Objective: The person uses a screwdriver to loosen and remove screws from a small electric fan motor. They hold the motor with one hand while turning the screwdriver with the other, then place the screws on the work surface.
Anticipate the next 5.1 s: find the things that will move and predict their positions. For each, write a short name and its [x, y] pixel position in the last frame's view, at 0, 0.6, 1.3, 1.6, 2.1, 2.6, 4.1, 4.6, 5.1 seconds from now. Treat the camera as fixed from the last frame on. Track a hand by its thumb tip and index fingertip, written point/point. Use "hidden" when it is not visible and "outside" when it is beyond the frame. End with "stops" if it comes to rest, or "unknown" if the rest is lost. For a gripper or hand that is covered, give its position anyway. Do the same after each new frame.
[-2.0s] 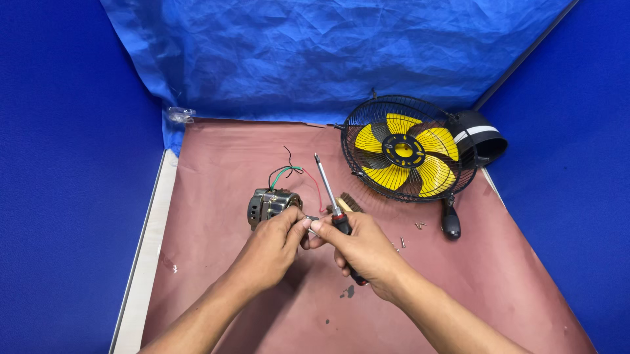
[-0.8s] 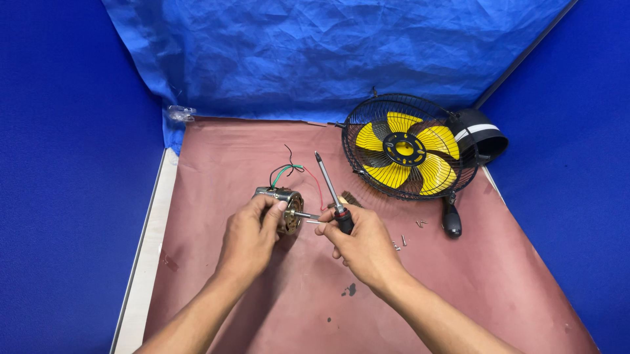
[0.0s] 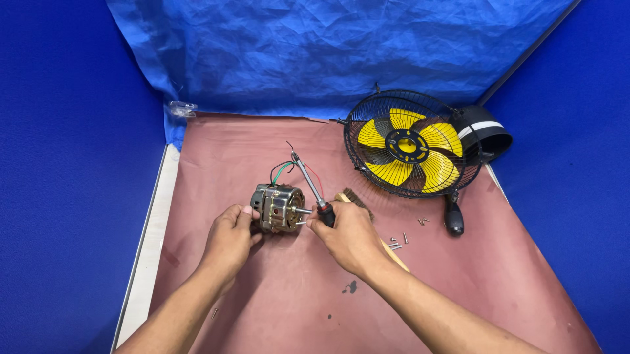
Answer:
small metal fan motor with wires: [279, 209] [279, 227] [291, 228] [289, 225] [293, 215] stops
screwdriver with black and red handle: [323, 206] [342, 210] [331, 235] [321, 229] [334, 202] [338, 201] [308, 185] [311, 196] [312, 198]
long silver screw: [301, 223] [309, 222] [305, 251] [292, 248] hidden hidden hidden hidden hidden
left hand: [248, 208]/[260, 219] [245, 203]/[258, 212] [251, 223]/[263, 233] [258, 213]/[272, 222] [269, 200]/[279, 211] [275, 198]/[279, 205] [279, 197]/[279, 194] [278, 190]/[281, 184] [280, 189]/[283, 183]
right hand: [311, 221]/[316, 224] [320, 223]/[322, 227] [313, 251]/[318, 253] [301, 246]/[308, 251] [313, 212]/[317, 215] [316, 212]/[319, 216] [304, 197]/[305, 187] [296, 214]/[304, 195] [297, 215]/[305, 195]

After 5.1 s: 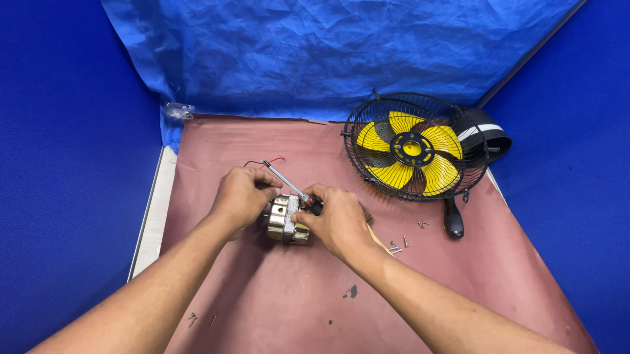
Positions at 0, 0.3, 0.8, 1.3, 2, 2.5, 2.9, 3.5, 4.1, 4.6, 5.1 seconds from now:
left hand: [276, 192]/[279, 187] [276, 193]/[273, 194] [281, 192]/[275, 191] [273, 197]/[271, 199] [281, 192]/[271, 193] [289, 201]/[284, 196] [287, 202]/[283, 196] [286, 200]/[284, 194] [285, 200]/[283, 193] [286, 200]/[285, 196] [303, 213]/[284, 197]

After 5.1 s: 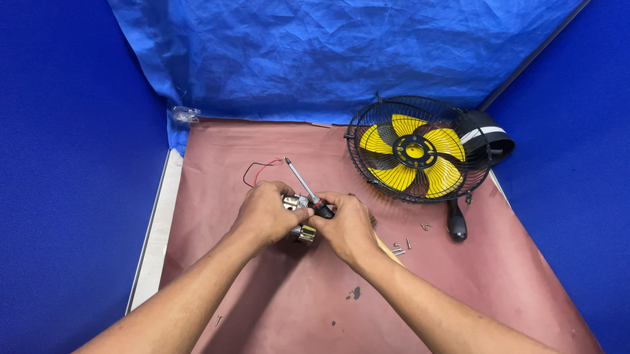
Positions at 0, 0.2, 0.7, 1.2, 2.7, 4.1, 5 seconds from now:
screwdriver with black and red handle: [318, 204] [321, 206] [334, 211] [330, 215] [343, 251] stops
left hand: [309, 213]/[290, 197] [312, 218]/[288, 200] [319, 226]/[293, 194] [304, 227]/[288, 197] stops
right hand: [311, 219]/[311, 200] [311, 216]/[313, 202] [324, 225]/[319, 206] [323, 229]/[317, 212] [339, 258]/[329, 243] [341, 258]/[347, 266] [344, 252]/[348, 260]

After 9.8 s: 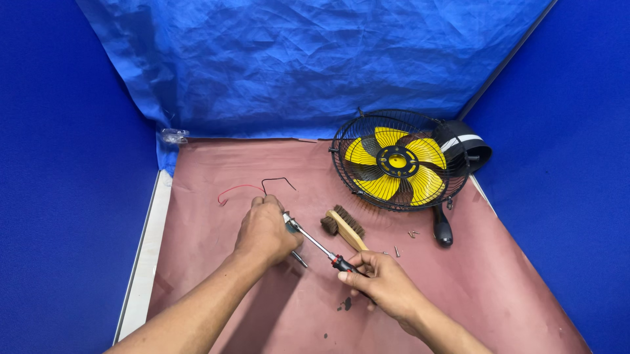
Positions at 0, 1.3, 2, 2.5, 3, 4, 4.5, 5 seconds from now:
small metal fan motor with wires: [285, 227] [277, 236] stops
left hand: [296, 237]/[277, 210] [293, 237]/[266, 216] stops
right hand: [340, 276]/[343, 275] [343, 266]/[344, 270] [340, 272]/[351, 270] [347, 262]/[347, 279] [346, 267]/[344, 284] [338, 276]/[347, 274] [334, 277]/[345, 275] [342, 263]/[347, 275]

